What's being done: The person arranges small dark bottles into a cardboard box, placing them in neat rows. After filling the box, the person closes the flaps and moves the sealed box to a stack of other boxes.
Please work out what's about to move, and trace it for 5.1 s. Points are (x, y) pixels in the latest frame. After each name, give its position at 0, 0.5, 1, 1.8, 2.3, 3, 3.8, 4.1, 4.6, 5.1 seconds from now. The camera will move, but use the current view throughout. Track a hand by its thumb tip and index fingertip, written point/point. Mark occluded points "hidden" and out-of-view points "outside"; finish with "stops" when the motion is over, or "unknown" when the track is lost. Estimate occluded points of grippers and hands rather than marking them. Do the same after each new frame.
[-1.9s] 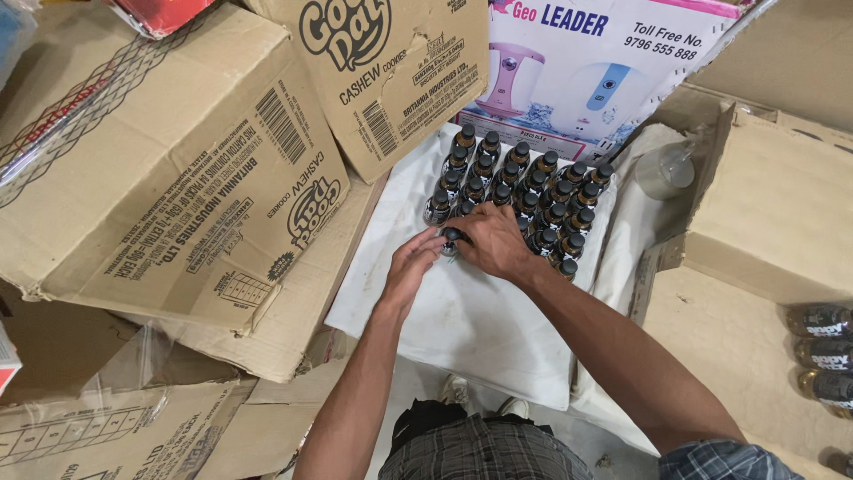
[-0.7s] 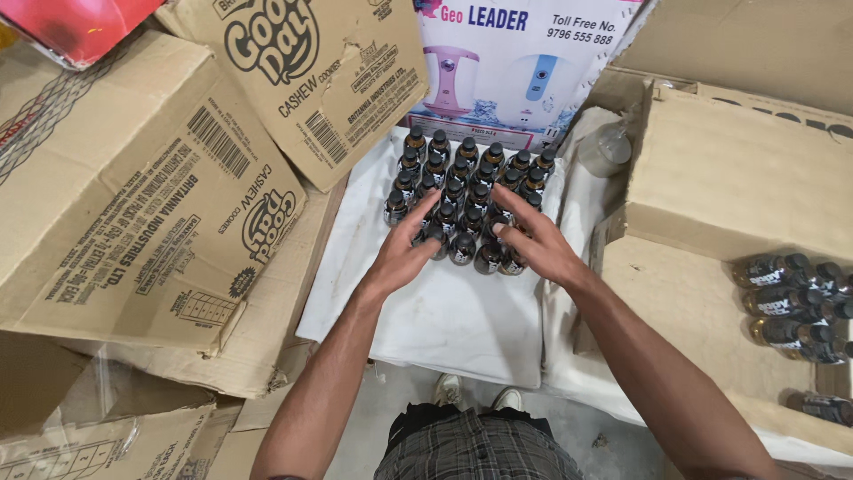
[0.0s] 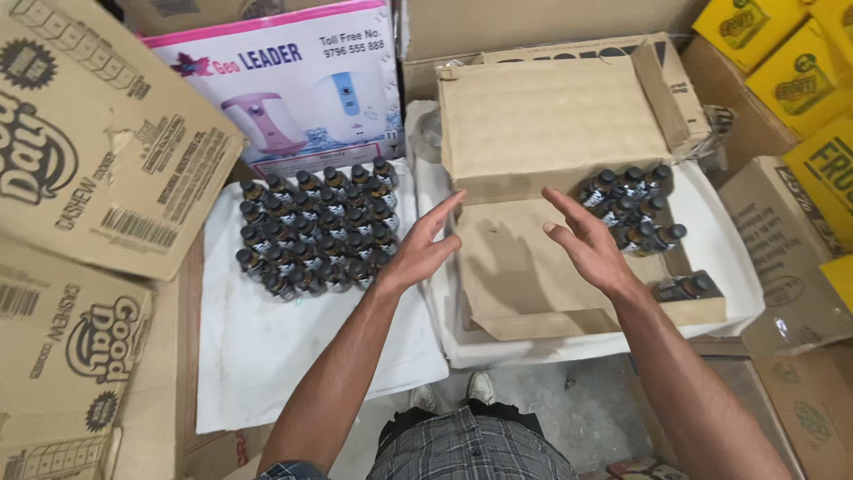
small dark bottle: (684, 287) (684, 287) (679, 289) (667, 254) (569, 212) (375, 235) (243, 293) (251, 298) (248, 302) (256, 296)
left hand: (454, 245)/(464, 190) (585, 250)/(610, 205) (671, 288)/(694, 260) (669, 267)/(685, 232) (567, 234)/(572, 190) (374, 259)/(363, 217) (236, 312)/(233, 296) (239, 307)/(242, 295) (234, 307)/(238, 294) (226, 307)/(218, 289)
right hand: (547, 227)/(548, 189) (685, 251)/(697, 210) (708, 288)/(704, 266) (703, 249)/(700, 227) (584, 207)/(588, 180) (377, 231)/(367, 206) (228, 287)/(210, 274) (244, 298)/(229, 290) (250, 297)/(231, 293) (249, 287)/(232, 279)

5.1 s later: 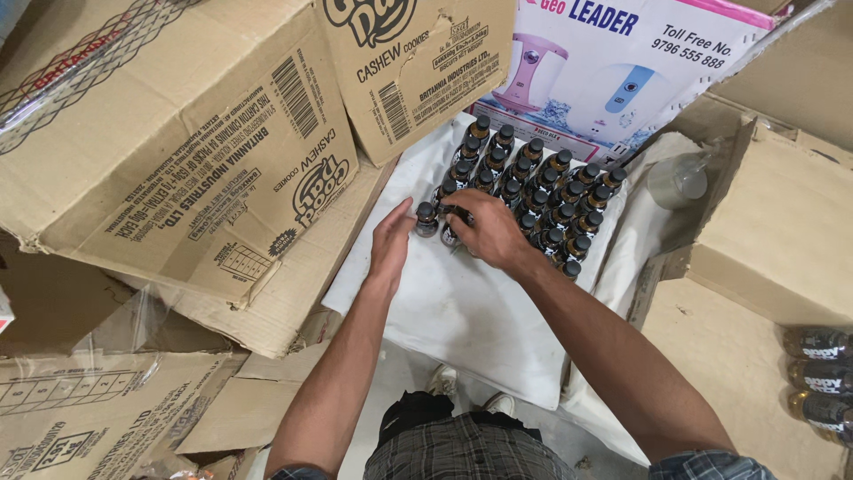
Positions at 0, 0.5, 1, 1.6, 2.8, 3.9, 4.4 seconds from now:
small dark bottle: (822, 409) (822, 409) (822, 409) (822, 409) (842, 422) (667, 298) (571, 298)
left hand: (415, 217)/(410, 195) (459, 209)/(462, 174) (593, 253)/(606, 215) (756, 333)/(779, 297) outside (686, 297)/(689, 270) (573, 287)/(576, 269)
right hand: (450, 214)/(440, 198) (512, 214)/(509, 183) (656, 266)/(667, 230) (839, 377)/outside outside (708, 315)/(720, 285) (600, 307)/(594, 281)

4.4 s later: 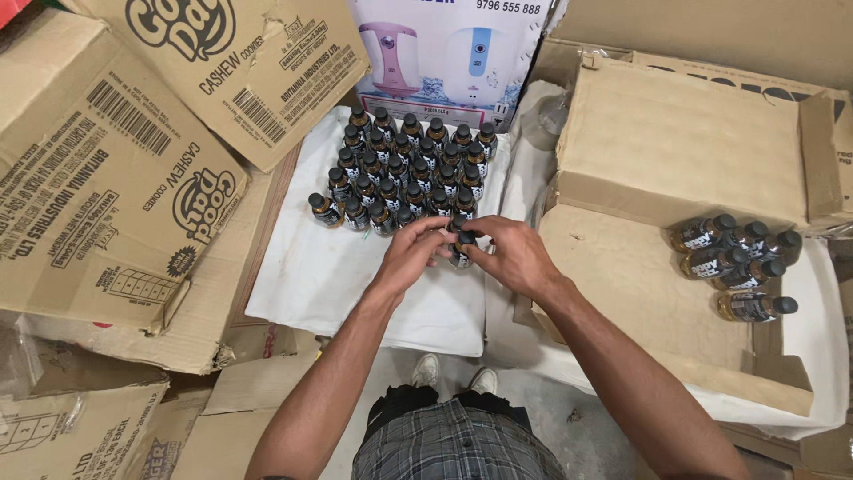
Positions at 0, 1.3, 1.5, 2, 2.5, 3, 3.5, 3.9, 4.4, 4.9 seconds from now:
small dark bottle: (714, 263) (714, 263) (714, 263) (714, 263) (714, 263) (712, 262) (699, 270) (665, 254) (544, 224) (435, 232)
left hand: (443, 235)/(450, 220) (460, 246)/(456, 195) (481, 247)/(485, 184) (572, 259)/(602, 216) (688, 289)/(719, 250) (728, 286)/(735, 238) (708, 271)/(705, 230) (658, 249)/(654, 214) (519, 222)/(513, 187) (400, 238)/(400, 205)
right hand: (470, 247)/(462, 226) (502, 251)/(493, 210) (539, 254)/(540, 203) (638, 276)/(654, 237) (731, 295)/(760, 261) (734, 286)/(762, 245) (706, 290)/(725, 255) (681, 266)/(691, 237) (553, 232)/(555, 203) (444, 241)/(439, 210)

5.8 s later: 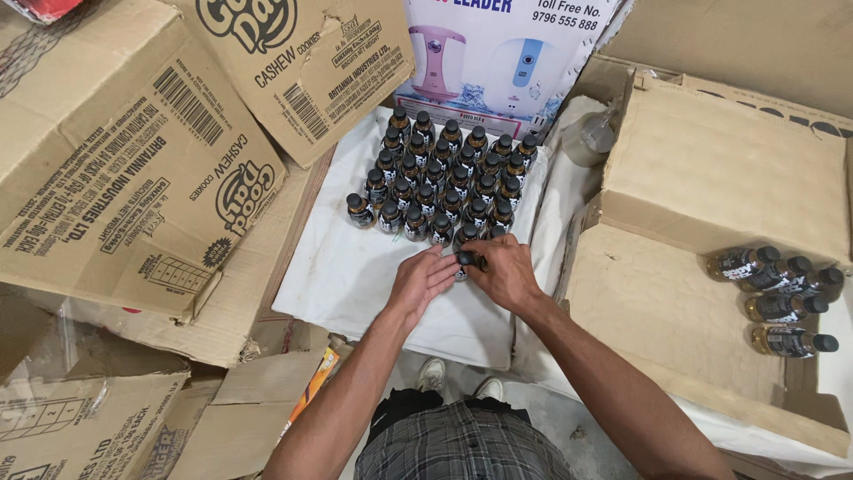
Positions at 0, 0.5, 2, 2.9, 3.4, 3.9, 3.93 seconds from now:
small dark bottle: (741, 263) (741, 263) (741, 263) (750, 277) (698, 251) (549, 223) (540, 222)
left hand: (438, 256)/(441, 247) (450, 256)/(453, 245) (725, 277)/(751, 238) (742, 289)/(768, 247) (683, 258)/(703, 220) (522, 238)/(542, 207) (512, 239)/(531, 210)
right hand: (469, 270)/(461, 248) (484, 260)/(475, 242) (784, 278)/(809, 253) (763, 287)/(788, 256) (716, 258)/(743, 220) (561, 231)/(571, 189) (552, 231)/(560, 189)

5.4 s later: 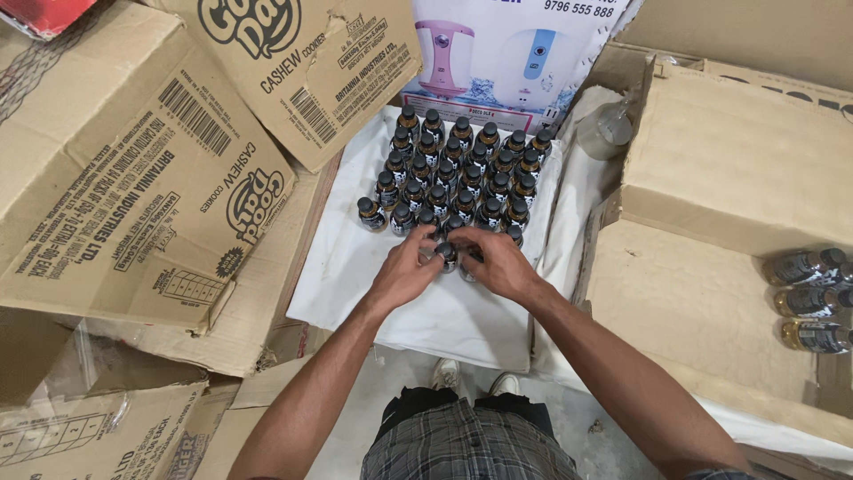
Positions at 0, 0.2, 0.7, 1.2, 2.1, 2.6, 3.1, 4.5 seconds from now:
small dark bottle: (816, 335) (816, 335) (816, 335) (816, 335) (796, 337) (783, 341) (748, 292) (413, 240)
left hand: (441, 259)/(431, 230) (453, 243)/(454, 216) (557, 252)/(572, 189) (687, 295)/(716, 242) (838, 372)/outside (834, 358)/(847, 309) (771, 302)/(781, 257) (381, 259)/(392, 235)
right hand: (462, 256)/(446, 231) (487, 252)/(474, 227) (636, 253)/(661, 204) (789, 322)/(830, 276) outside (845, 363)/outside (803, 314)/(846, 270) (415, 245)/(401, 223)

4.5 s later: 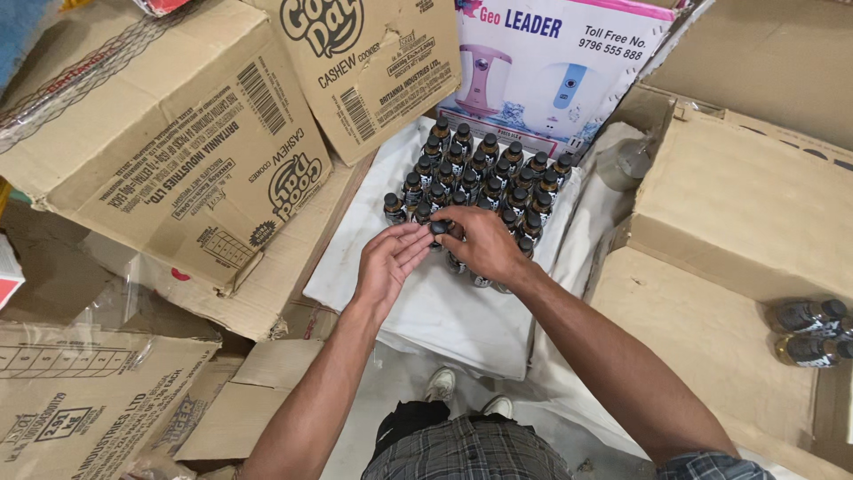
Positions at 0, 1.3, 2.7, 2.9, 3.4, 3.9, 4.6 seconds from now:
small dark bottle: (436, 233) (429, 251) stops
small dark bottle: (813, 351) (813, 351) (813, 351) (813, 351) (832, 350) (827, 351) (682, 256)
left hand: (405, 244)/(418, 224) (437, 249)/(447, 194) (770, 343)/(809, 310) (797, 360)/(836, 329) (850, 378)/outside (842, 350)/(841, 302) (658, 256)/(664, 221)
right hand: (439, 234)/(429, 212) (469, 250)/(470, 203) outside outside outside outside (711, 268)/(718, 238)

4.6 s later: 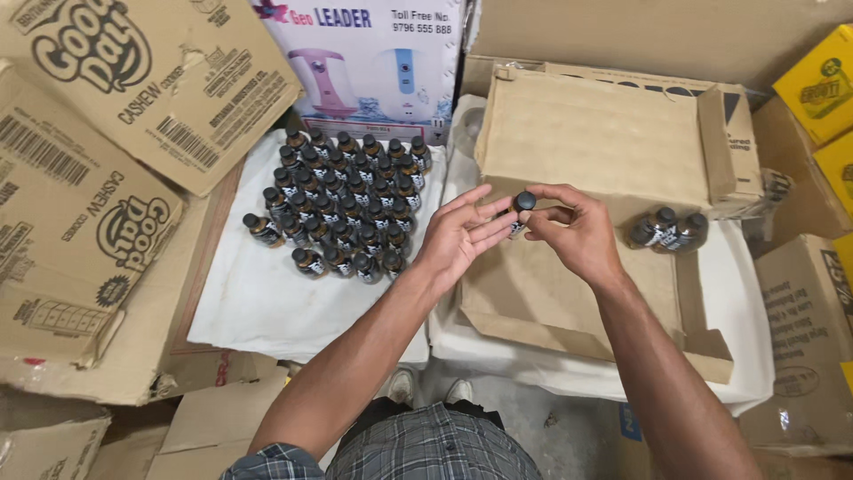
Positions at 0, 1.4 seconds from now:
small dark bottle: (520, 212) (282, 254)
left hand: (483, 219)/(490, 185) (240, 280)/(252, 253)
right hand: (527, 218)/(526, 190) (265, 256)/(254, 236)

